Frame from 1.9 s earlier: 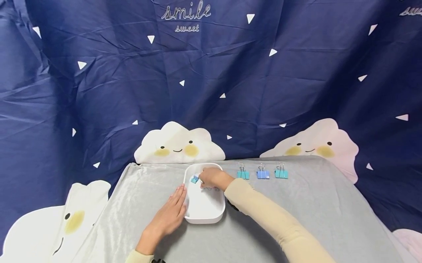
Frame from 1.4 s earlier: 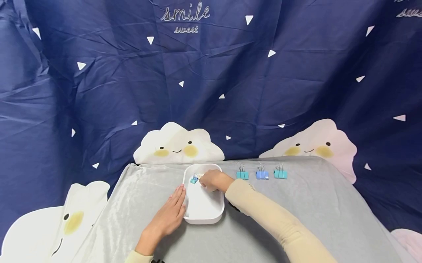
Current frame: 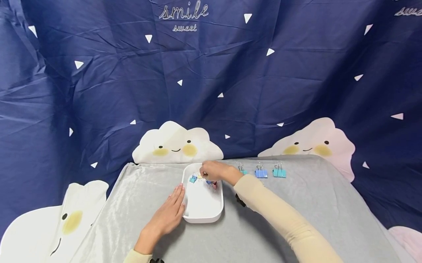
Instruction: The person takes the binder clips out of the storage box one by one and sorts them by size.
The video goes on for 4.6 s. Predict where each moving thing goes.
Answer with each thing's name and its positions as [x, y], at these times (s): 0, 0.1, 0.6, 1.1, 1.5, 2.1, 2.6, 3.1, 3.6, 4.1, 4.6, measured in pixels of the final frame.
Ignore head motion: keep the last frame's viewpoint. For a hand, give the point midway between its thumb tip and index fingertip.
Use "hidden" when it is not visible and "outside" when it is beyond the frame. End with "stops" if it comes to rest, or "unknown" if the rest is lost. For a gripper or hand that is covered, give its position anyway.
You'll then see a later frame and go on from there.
medium teal binder clip: hidden hidden [206, 177] [210, 174] [216, 173] [227, 172] [239, 175] [244, 182] stops
right hand: [210, 178] [210, 177] [211, 174] [215, 171] [221, 171] [233, 170] [245, 173] [250, 179] [251, 183] [251, 182] [248, 174]

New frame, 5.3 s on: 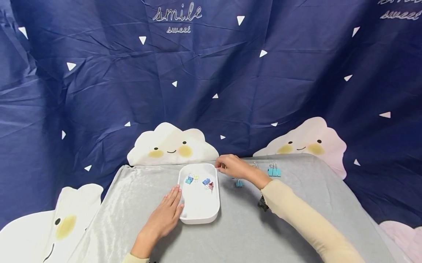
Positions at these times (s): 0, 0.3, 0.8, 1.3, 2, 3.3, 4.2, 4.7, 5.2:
medium blue binder clip: [206, 181] [206, 181] [206, 181] hidden hidden hidden hidden [213, 179] [217, 174]
right hand: [222, 169] [213, 173] [204, 179] [208, 188] [215, 188] [211, 178] [216, 179] [217, 175] [222, 171]

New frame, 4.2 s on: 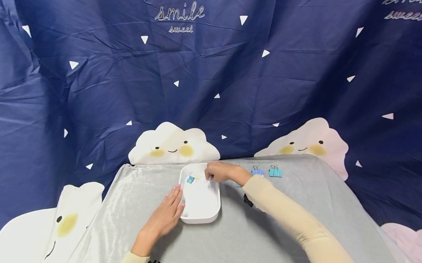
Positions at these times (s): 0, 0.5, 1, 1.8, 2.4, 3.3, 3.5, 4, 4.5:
medium blue binder clip: hidden [213, 179] [218, 174] [236, 171] [251, 175] [259, 182] stops
right hand: [217, 179] [218, 175] [223, 171] [242, 169] [257, 173] [267, 181] stops

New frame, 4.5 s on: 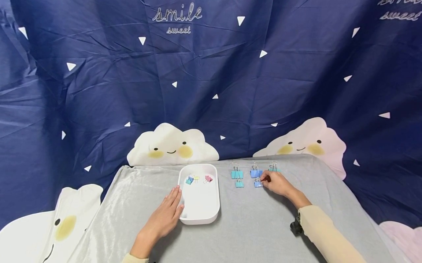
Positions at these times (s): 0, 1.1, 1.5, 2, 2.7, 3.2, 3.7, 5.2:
right hand: [267, 181] [247, 167] [228, 165] [213, 167] [210, 175] [213, 182] [214, 185] [212, 176]

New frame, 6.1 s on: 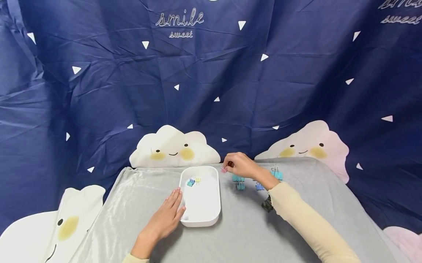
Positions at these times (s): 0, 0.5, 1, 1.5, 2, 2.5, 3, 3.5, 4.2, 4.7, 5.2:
medium pink binder clip: [224, 170] [239, 170] [256, 171] [268, 176] [275, 183] [277, 186] stops
right hand: [229, 168] [246, 167] [262, 169] [275, 174] [282, 182] [284, 184] [286, 185] [287, 184] [277, 177] [247, 169] [219, 163]

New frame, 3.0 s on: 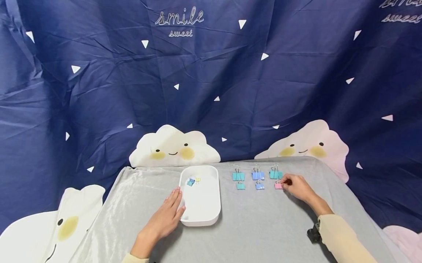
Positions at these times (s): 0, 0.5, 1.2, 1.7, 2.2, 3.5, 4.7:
right hand: [286, 185] [287, 184] [277, 176] [247, 169] [219, 163] [194, 175] [195, 178]

